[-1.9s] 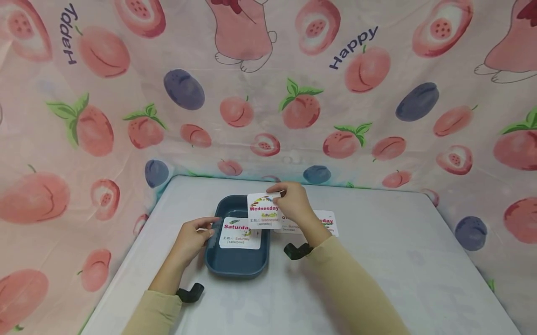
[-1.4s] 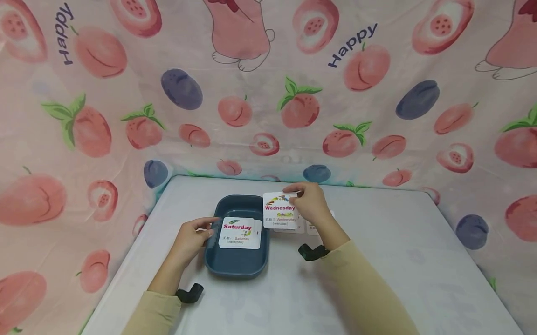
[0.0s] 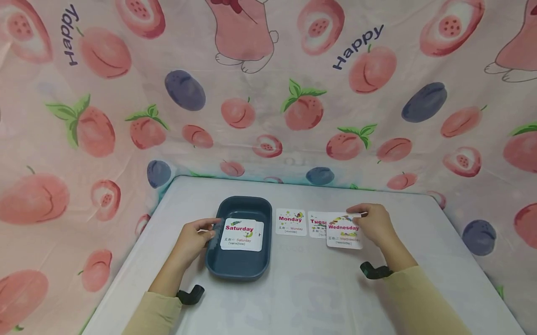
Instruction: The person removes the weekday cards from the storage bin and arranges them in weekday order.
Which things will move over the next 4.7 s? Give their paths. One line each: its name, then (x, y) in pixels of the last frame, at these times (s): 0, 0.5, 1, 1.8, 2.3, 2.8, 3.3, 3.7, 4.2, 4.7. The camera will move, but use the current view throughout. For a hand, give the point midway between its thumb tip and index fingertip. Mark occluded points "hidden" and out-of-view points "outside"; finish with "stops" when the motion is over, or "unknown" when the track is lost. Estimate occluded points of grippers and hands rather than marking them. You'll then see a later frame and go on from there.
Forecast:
Wednesday card: (344, 231) (354, 231) (358, 228) stops
right hand: (351, 215) (359, 215) (365, 214) (364, 214) (365, 214) (361, 212) (346, 207) (332, 204) (316, 200) (294, 198)

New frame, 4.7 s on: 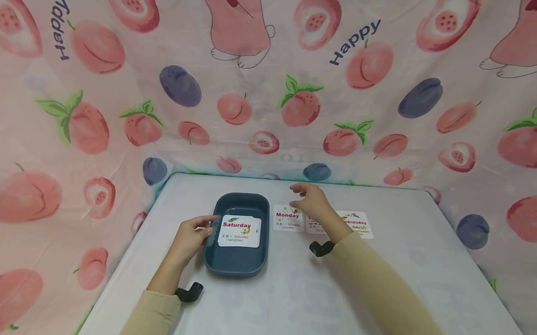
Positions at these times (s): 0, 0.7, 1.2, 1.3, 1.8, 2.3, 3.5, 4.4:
right hand: (291, 195) (266, 194) (250, 198) (247, 199) (235, 204) (230, 212) (234, 223) (233, 215)

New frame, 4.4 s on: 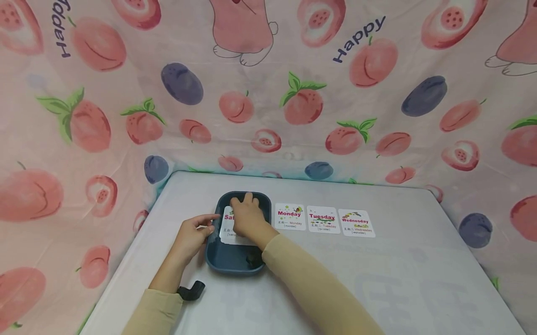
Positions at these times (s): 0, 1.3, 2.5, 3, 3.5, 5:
Saturday card: (240, 223) (238, 219) (242, 211) (258, 211) (278, 220) (350, 247)
right hand: (235, 214) (238, 205) (246, 197) (263, 197) (283, 205) (353, 231)

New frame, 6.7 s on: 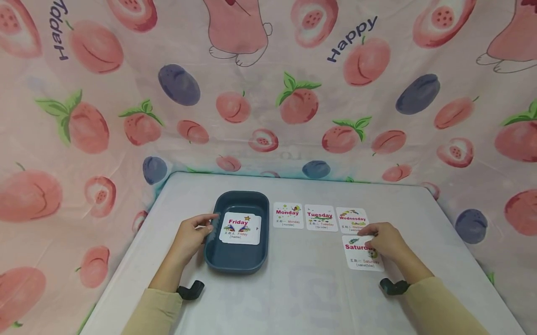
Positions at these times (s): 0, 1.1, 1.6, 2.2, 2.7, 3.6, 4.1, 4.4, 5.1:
right hand: (363, 240) (359, 231) (342, 221) (316, 219) (290, 216) (252, 206) (239, 206) (234, 207) (229, 212)

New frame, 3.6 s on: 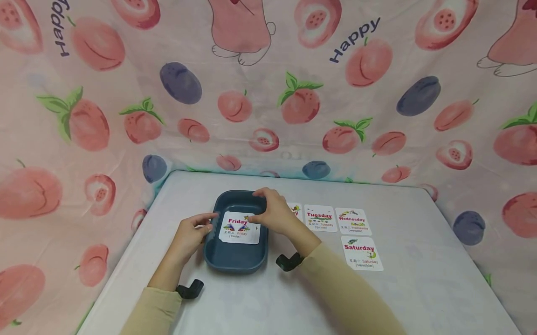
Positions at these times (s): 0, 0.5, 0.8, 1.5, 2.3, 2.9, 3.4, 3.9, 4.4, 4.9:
right hand: (252, 206) (239, 205) (234, 206) (229, 211) (238, 217) (238, 214) (237, 213) (236, 208) (239, 208) (242, 206)

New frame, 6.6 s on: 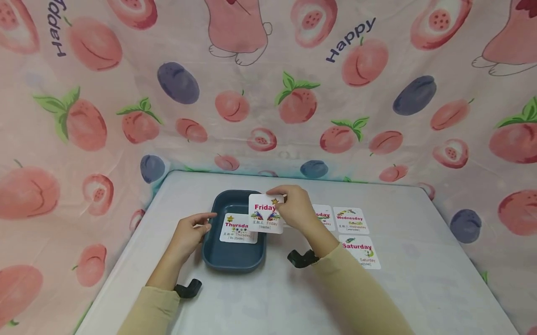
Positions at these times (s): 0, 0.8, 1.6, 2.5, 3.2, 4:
Friday card: (266, 213) (291, 224) (310, 243) (322, 249) stops
right hand: (273, 199) (299, 212) (318, 229) (328, 237) stops

